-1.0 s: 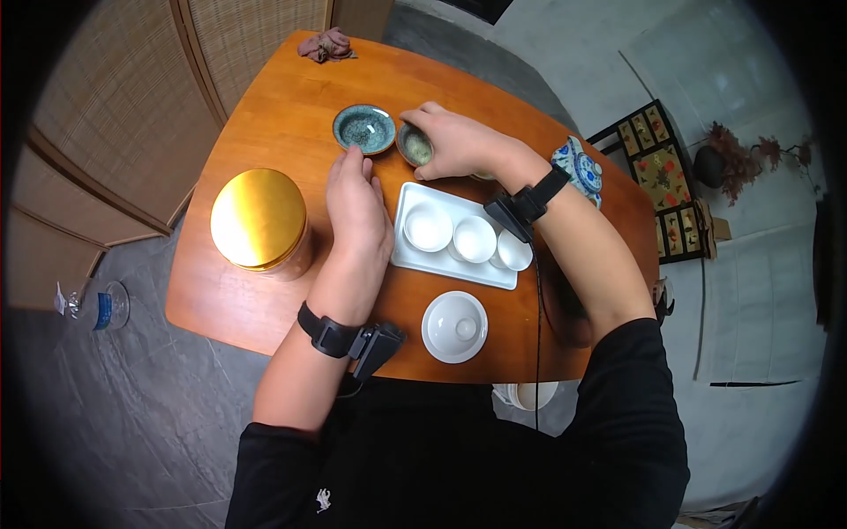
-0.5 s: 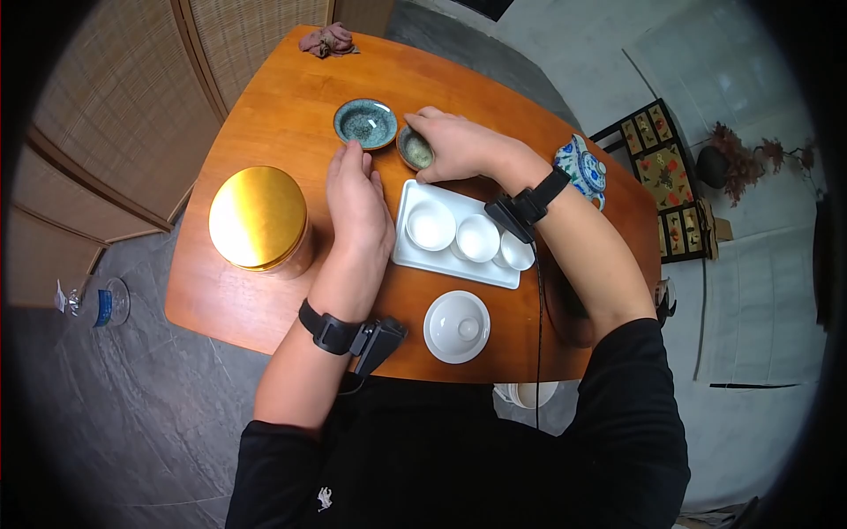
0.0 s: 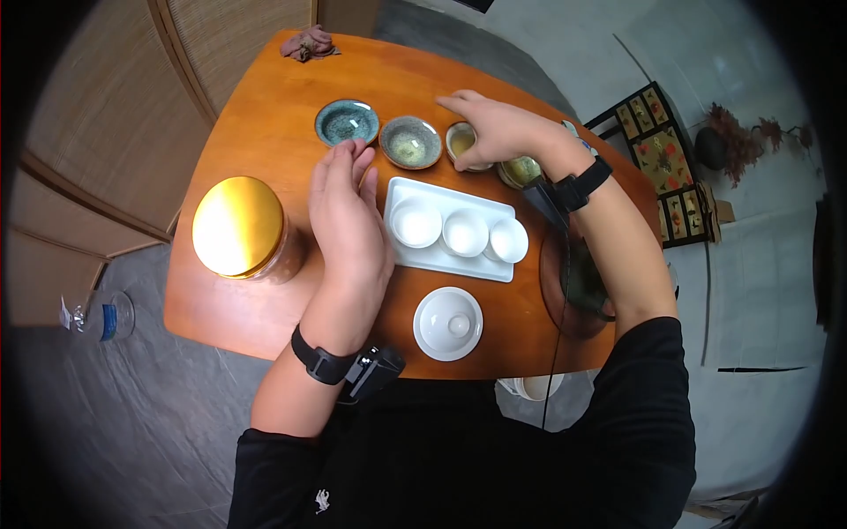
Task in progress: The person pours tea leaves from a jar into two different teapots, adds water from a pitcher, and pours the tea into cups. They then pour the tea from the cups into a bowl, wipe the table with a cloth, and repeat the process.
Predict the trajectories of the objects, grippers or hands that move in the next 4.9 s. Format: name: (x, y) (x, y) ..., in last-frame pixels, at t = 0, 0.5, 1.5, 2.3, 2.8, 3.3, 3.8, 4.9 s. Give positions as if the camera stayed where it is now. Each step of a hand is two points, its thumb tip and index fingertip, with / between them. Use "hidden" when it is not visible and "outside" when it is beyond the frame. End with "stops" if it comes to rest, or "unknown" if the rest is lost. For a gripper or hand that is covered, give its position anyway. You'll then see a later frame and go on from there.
green speckled teacup: (521, 169) (521, 169) (530, 152) (500, 140) (497, 139) (494, 140) hidden (529, 161)
left hand: (338, 146)/(352, 140) (371, 146)/(381, 141) (439, 111)/(448, 116) (402, 127)/(409, 122) (388, 124)/(395, 121) (378, 130)/(387, 124) (377, 136)/(385, 131) (423, 87)/(445, 101)
right hand: (462, 164)/(442, 100) (469, 181)/(448, 120) (526, 182)/(514, 122) (518, 166)/(487, 114) (521, 163)/(489, 111) (524, 163)/(493, 117) (504, 136)/(486, 117) (527, 193)/(527, 137)

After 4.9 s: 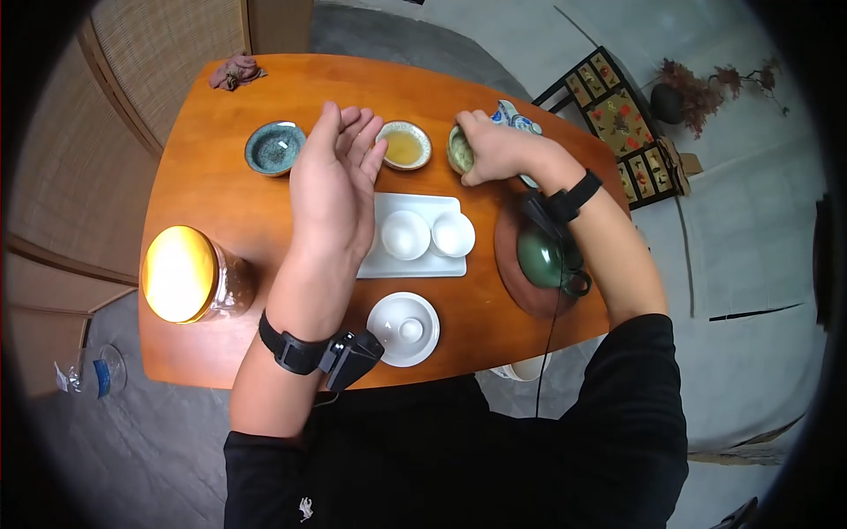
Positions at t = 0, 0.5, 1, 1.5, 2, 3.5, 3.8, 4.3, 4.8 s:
cream glazed teacup: (402, 145) (402, 145) (402, 145) (402, 145) (400, 145) (662, 248) (657, 246) stops
left hand: (325, 102)/(358, 108) (322, 110)/(349, 117) (323, 118)/(348, 123) (314, 120)/(338, 122) (307, 128)/(331, 128) (631, 237)/(622, 254) (623, 238)/(615, 256) (610, 238)/(605, 253) (607, 238)/(601, 250)
right hand: (469, 182)/(462, 124) (456, 194)/(447, 138) (453, 189)/(445, 134) (419, 181)/(403, 110) (406, 170)/(379, 112) (662, 272)/(664, 227) (660, 270)/(659, 226) (662, 270)/(659, 223) (667, 262)/(658, 221)

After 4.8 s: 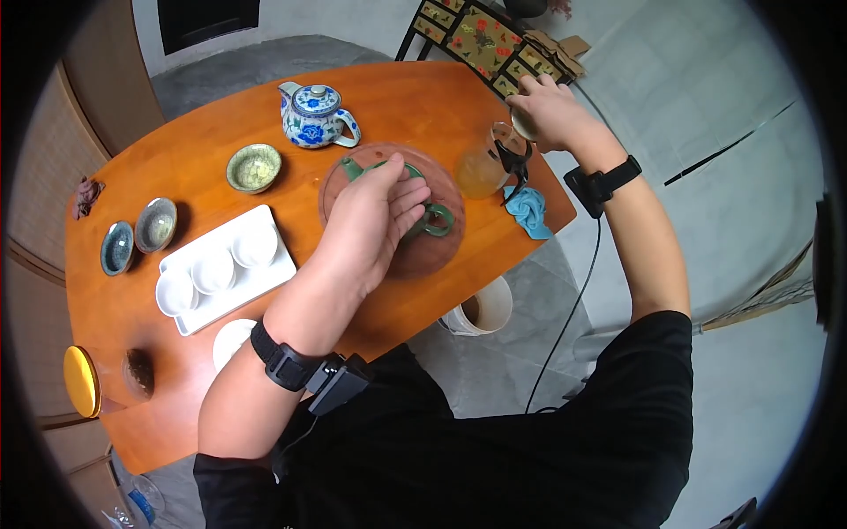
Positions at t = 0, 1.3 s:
cream glazed teacup: (525, 123) (514, 91)
left hand: (393, 155)/(409, 172) (265, 96)/(319, 107)
right hand: (549, 141)/(513, 102) (516, 121)/(512, 62)

